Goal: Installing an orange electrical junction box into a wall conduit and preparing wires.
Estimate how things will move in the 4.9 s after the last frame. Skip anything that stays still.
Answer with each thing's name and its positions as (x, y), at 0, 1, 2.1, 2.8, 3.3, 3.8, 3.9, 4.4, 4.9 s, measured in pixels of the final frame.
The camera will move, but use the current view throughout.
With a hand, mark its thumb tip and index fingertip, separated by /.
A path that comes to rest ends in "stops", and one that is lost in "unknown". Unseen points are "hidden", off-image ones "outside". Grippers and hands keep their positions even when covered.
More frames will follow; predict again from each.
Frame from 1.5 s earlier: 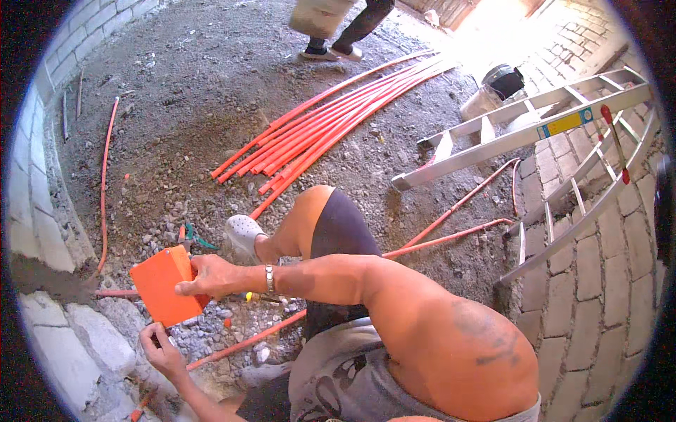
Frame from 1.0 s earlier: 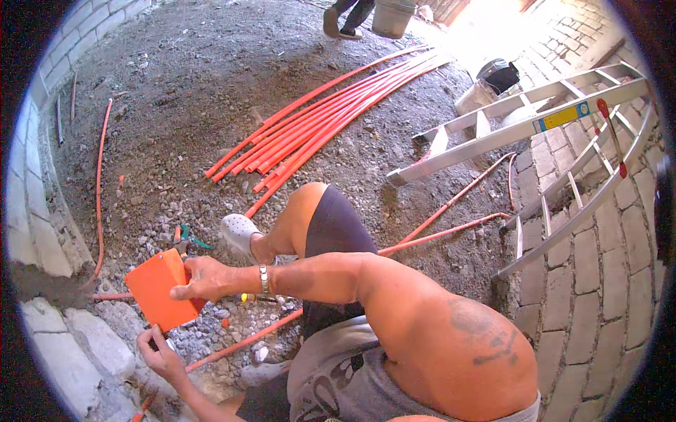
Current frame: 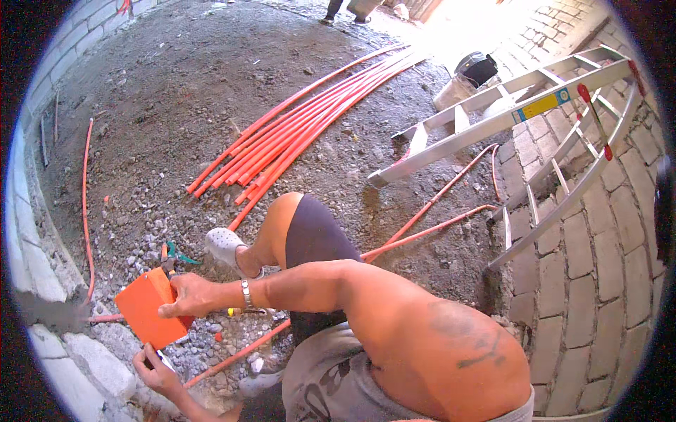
orange square junction box: (153, 308) (152, 308) (176, 325) (175, 329) (166, 324) (176, 327) stops
yellow and black screwdriver: (229, 311) (228, 307) (215, 304) (215, 306) (219, 307) (220, 302) (220, 302) (217, 307) (216, 308)

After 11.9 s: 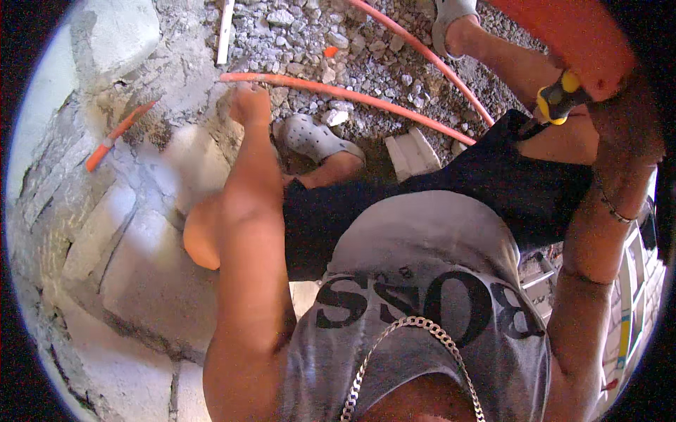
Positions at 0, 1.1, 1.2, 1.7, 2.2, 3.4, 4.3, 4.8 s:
orange square junction box: (570, 37) hidden hidden outside outside (353, 1) outside outside
yellow and black screwdriver: (560, 98) (585, 117) (592, 133) (549, 106) (574, 86) hidden hidden hidden
left hand: (255, 88)/(249, 89) (242, 87)/(239, 89) (258, 81)/(255, 83) outside outside outside outside outside

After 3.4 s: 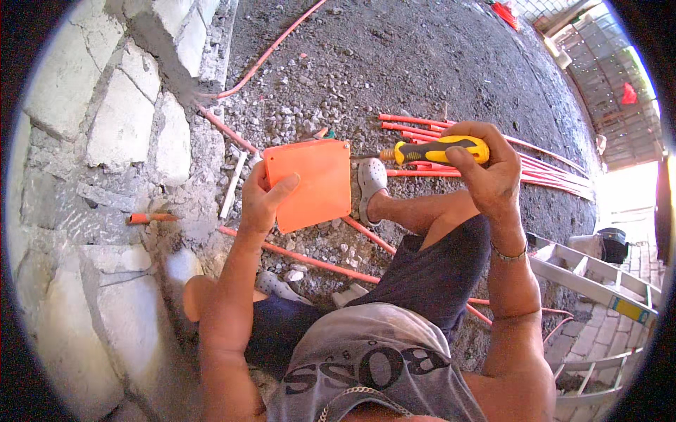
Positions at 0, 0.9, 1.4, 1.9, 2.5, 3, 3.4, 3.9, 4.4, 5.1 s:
orange square junction box: (308, 184) (307, 183) (304, 182) (299, 177) (294, 178) (292, 178) (281, 186) (295, 173) (295, 174) (288, 173)
yellow and black screwdriver: (428, 152) (421, 143) (405, 154) (398, 152) (391, 142) (372, 143) (357, 144) (339, 146) (373, 136) (384, 131)
left hand: (294, 176)/(286, 159) (292, 175)/(285, 157) (291, 173)/(283, 157) (291, 173)/(280, 156) (289, 174)/(273, 158) (276, 165)/(267, 155) (259, 160)/(256, 147) (286, 166)/(275, 157) (286, 166)/(276, 158) (278, 168)/(268, 158)
right hand: (448, 150)/(452, 132) (445, 141)/(452, 124) (415, 175)/(428, 141) (409, 174)/(421, 139) (412, 150)/(415, 131) (418, 119)/(416, 124) unknown

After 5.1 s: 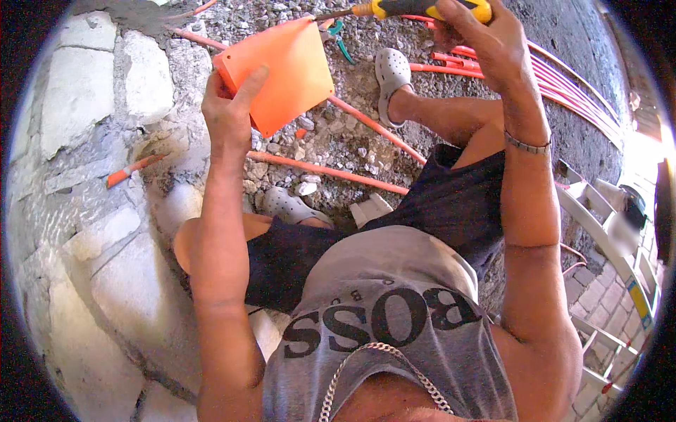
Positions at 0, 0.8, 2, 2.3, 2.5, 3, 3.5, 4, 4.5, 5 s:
orange square junction box: (276, 74) (296, 73) (309, 121) (311, 121) (309, 120) (314, 123) (311, 130) (311, 127) stops
yellow and black screwdriver: (410, 6) (396, 98) (352, 116) (347, 114) (346, 114) (350, 117) (382, 131) (383, 128) stops
left hand: (259, 70)/(246, 60) (258, 69)/(272, 51) (287, 70)/(285, 67) (284, 71)/(281, 60) (284, 72)/(282, 68) (295, 69)/(293, 62) (298, 71)/(286, 70) stops
right hand: outside/(453, 14) (344, 101)/(355, 66) (330, 136)/(339, 111) (327, 133)/(346, 115) (324, 137)/(347, 120) (328, 135)/(341, 115) (331, 136)/(353, 120) (330, 130)/(355, 116) (329, 135)/(348, 116) (329, 130)/(353, 113)

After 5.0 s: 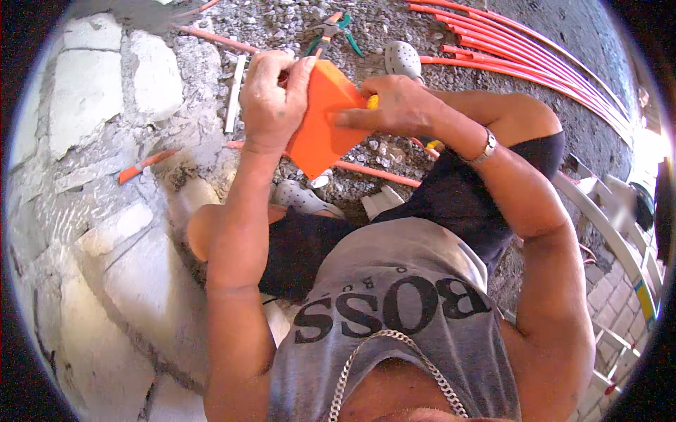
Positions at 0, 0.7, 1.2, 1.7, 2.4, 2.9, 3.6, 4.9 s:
yellow and black screwdriver: (396, 118) (401, 119) (399, 117) (387, 110) (386, 114) (382, 114) (385, 108) (383, 107)
left hand: (307, 60)/(297, 60) (313, 62)/(301, 64) (318, 61)/(302, 69) (305, 65)/(292, 78) (307, 71)/(295, 79) (299, 73)/(287, 79) (306, 71)/(296, 79) (304, 72)/(294, 81)
right hand: (340, 124)/(364, 106) (351, 117)/(377, 112) (348, 119)/(370, 108) (351, 125)/(378, 103) (350, 132)/(375, 109) (346, 131)/(373, 111) (349, 124)/(379, 104) (348, 120)/(382, 107)

